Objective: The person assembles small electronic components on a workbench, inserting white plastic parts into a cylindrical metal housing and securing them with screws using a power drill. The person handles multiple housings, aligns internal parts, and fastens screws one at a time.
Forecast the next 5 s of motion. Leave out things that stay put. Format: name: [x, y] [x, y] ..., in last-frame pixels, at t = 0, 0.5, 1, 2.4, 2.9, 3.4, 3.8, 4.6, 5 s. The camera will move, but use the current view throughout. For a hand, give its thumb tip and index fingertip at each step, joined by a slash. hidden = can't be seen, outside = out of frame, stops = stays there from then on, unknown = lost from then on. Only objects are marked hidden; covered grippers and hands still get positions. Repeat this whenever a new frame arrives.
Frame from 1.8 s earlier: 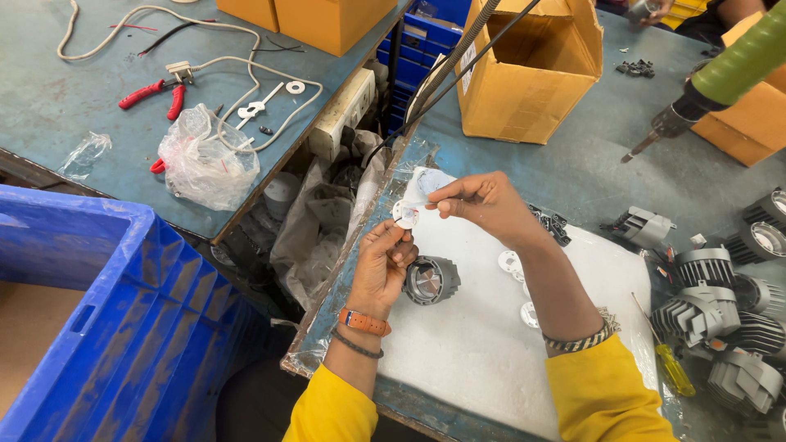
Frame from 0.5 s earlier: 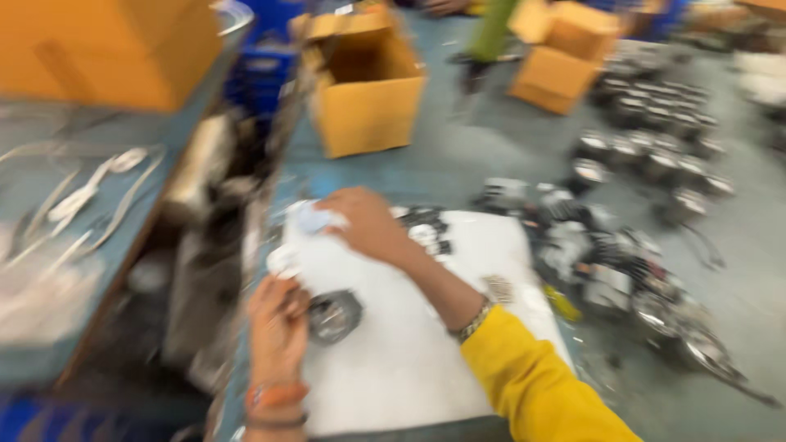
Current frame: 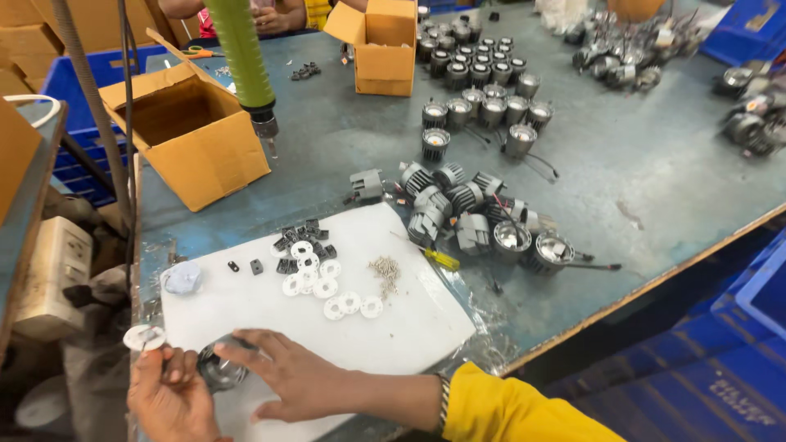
grey finned cylindrical metal housing: [224, 365] [263, 392] [281, 431] [283, 430] [295, 418] [324, 411] stops
white round LED holder with wires: [145, 338] [228, 373] [288, 421] [272, 419] [287, 404] [311, 396] [308, 404] hidden hidden
left hand: [149, 350]/[157, 353] [216, 389]/[214, 389] [271, 438]/[264, 425] [261, 435]/[251, 429] [280, 415]/[275, 413] [300, 409]/[298, 405] [296, 417]/[293, 412] [294, 430]/[289, 424] [299, 420]/[290, 403]
right hand: [254, 423]/[223, 348] outside/[262, 351] outside/[292, 372] outside/[292, 371] outside/[296, 363] outside/[321, 349] outside/[321, 356] outside/[321, 355] outside/[317, 371]

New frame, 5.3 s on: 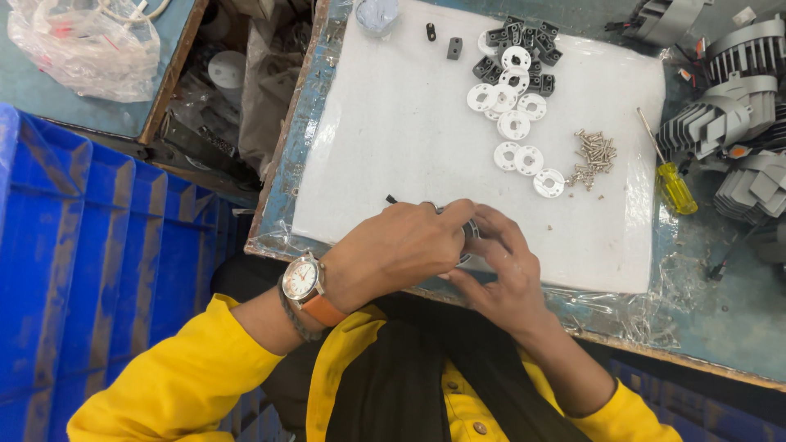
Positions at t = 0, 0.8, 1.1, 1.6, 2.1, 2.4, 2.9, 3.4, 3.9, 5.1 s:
grey finned cylindrical metal housing: [462, 237] [451, 237] [444, 238] [441, 239] [440, 236] [438, 239] [437, 236] [435, 237] [432, 231] [448, 248]
white round LED holder with wires: hidden [450, 233] [442, 237] [438, 234] [436, 229] [433, 230] [432, 230] [433, 231] [430, 228] [446, 245]
left hand: [445, 250]/[435, 238] [423, 235]/[447, 210] [422, 286]/[435, 262] [422, 292]/[434, 250] [419, 282]/[429, 251] [417, 280]/[425, 244] [417, 276]/[425, 248] [413, 275]/[430, 252] [422, 278]/[431, 248] [430, 279]/[435, 271]
right hand: [445, 269]/[464, 241] [444, 271]/[457, 242] [441, 269]/[450, 243] [442, 264]/[450, 244] [450, 271]/[443, 235] [454, 273]/[438, 235] [454, 272]/[440, 235] [455, 269]/[437, 232] [447, 267]/[438, 232] [444, 276]/[482, 248]

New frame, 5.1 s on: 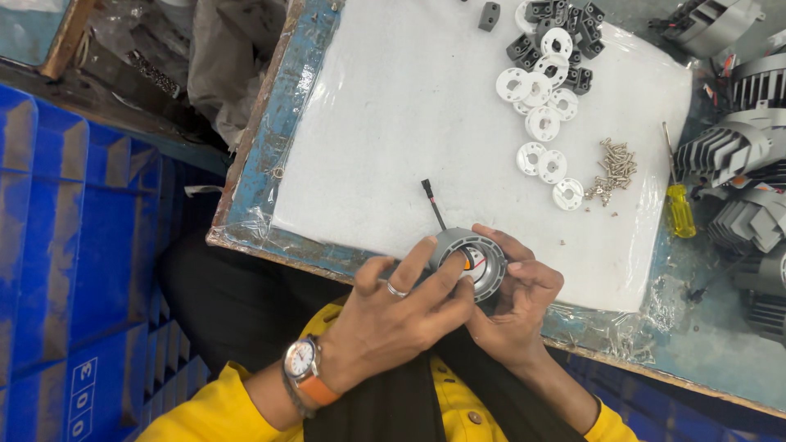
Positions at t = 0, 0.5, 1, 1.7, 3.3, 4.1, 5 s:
grey finned cylindrical metal housing: [472, 263] [470, 264] [471, 263] [471, 268] [464, 257] [452, 254] [445, 252]
white round LED holder with wires: [473, 262] [473, 263] [473, 262] [472, 266] [463, 255] [449, 258] [451, 251]
left hand: [452, 298]/[458, 290] [451, 298]/[453, 290] [453, 297]/[454, 291] [450, 300]/[461, 285] [449, 291]/[459, 276] [437, 288]/[448, 284] [434, 283]/[436, 277]
right hand: [457, 287]/[512, 269] [455, 288]/[511, 266] [454, 288]/[511, 265] [449, 297]/[508, 266] [587, 211]/[592, 207] [563, 188]/[566, 171] [467, 257]/[465, 245]

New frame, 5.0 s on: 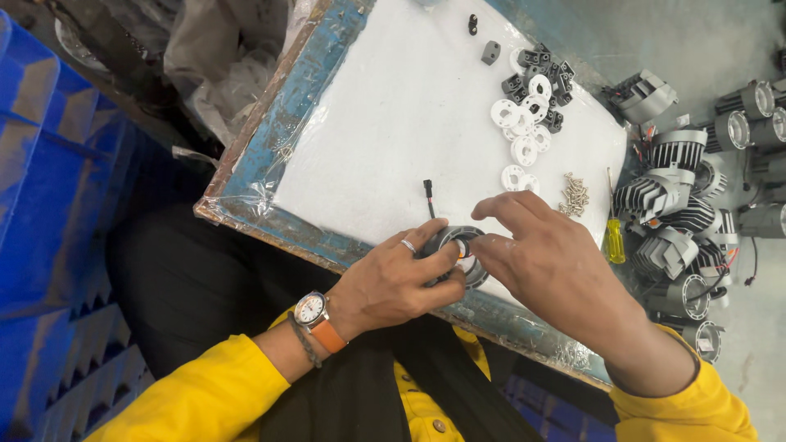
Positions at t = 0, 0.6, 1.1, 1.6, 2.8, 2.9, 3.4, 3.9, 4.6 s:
grey finned cylindrical metal housing: [458, 255] [473, 262] [443, 259] [450, 255] [485, 261] stops
white round LED holder with wires: [463, 255] [470, 261] [434, 256] [438, 251] [477, 257] stops
green electric screwdriver: hidden hidden outside outside [726, 248] [720, 249] [703, 253] [697, 257] [694, 263]
left hand: [444, 284]/[448, 277] [447, 287]/[459, 280] [436, 278]/[449, 282] [455, 281]/[469, 282] [466, 286]/[477, 277] [466, 286]/[477, 277] [466, 288]/[475, 279] [467, 284]/[474, 280] [474, 291]/[479, 280]
right hand: [483, 260]/[481, 250] [684, 63]/[689, 47] outside outside outside/[732, 211] outside/[719, 211] outside/[700, 210] outside/[724, 219] outside/[717, 226]

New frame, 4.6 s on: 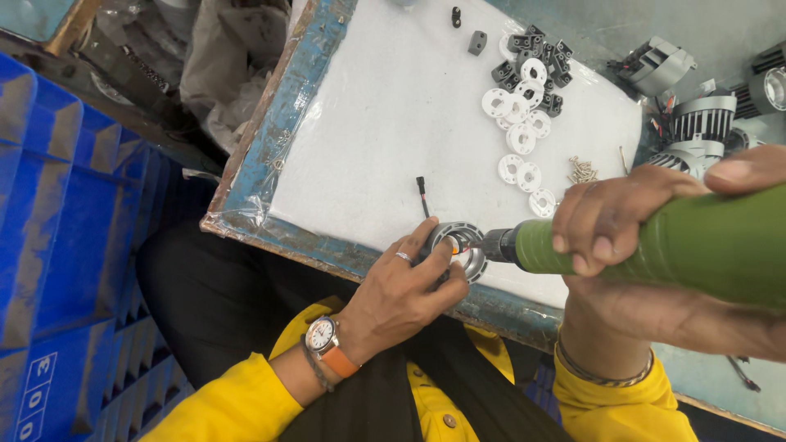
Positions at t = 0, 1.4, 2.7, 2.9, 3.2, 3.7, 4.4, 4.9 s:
green electric screwdriver: [663, 239] [657, 248] outside outside outside outside hidden hidden
left hand: [452, 283]/[454, 272] [454, 281]/[455, 268] [525, 245]/[525, 233] [564, 194]/[559, 190] [539, 188]/[540, 190] [540, 194]/[545, 195] [549, 212]/[539, 209] [544, 141]/[543, 132]
right hand: outside/[678, 197] outside/[686, 203] outside outside outside outside unknown

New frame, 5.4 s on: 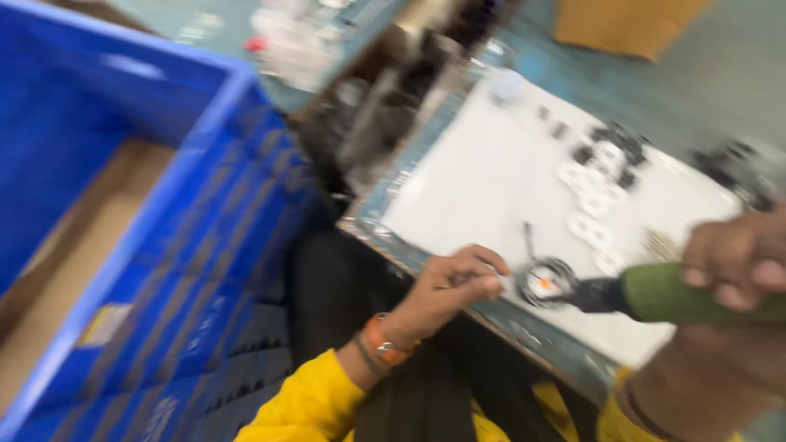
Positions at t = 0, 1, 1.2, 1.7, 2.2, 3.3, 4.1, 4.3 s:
grey finned cylindrical metal housing: [547, 284] [547, 284] [558, 276] [558, 274] [557, 274] [559, 286] stops
white round LED holder with wires: [545, 284] [545, 284] [545, 284] [558, 271] [555, 268] [553, 275] stops
green electric screwdriver: [688, 295] [769, 315] [779, 292] [761, 272] [757, 252] [784, 275] [753, 319] [752, 300]
small silver screw: [501, 277] [544, 295] hidden hidden hidden hidden hidden hidden
left hand: [494, 284]/[500, 289] [542, 307]/[531, 291] [552, 323]/[549, 282] [550, 309]/[552, 274] [559, 310]/[570, 245] [556, 304]/[569, 250] stops
right hand: outside outside outside outside outside/[744, 219] outside outside outside/[769, 251]

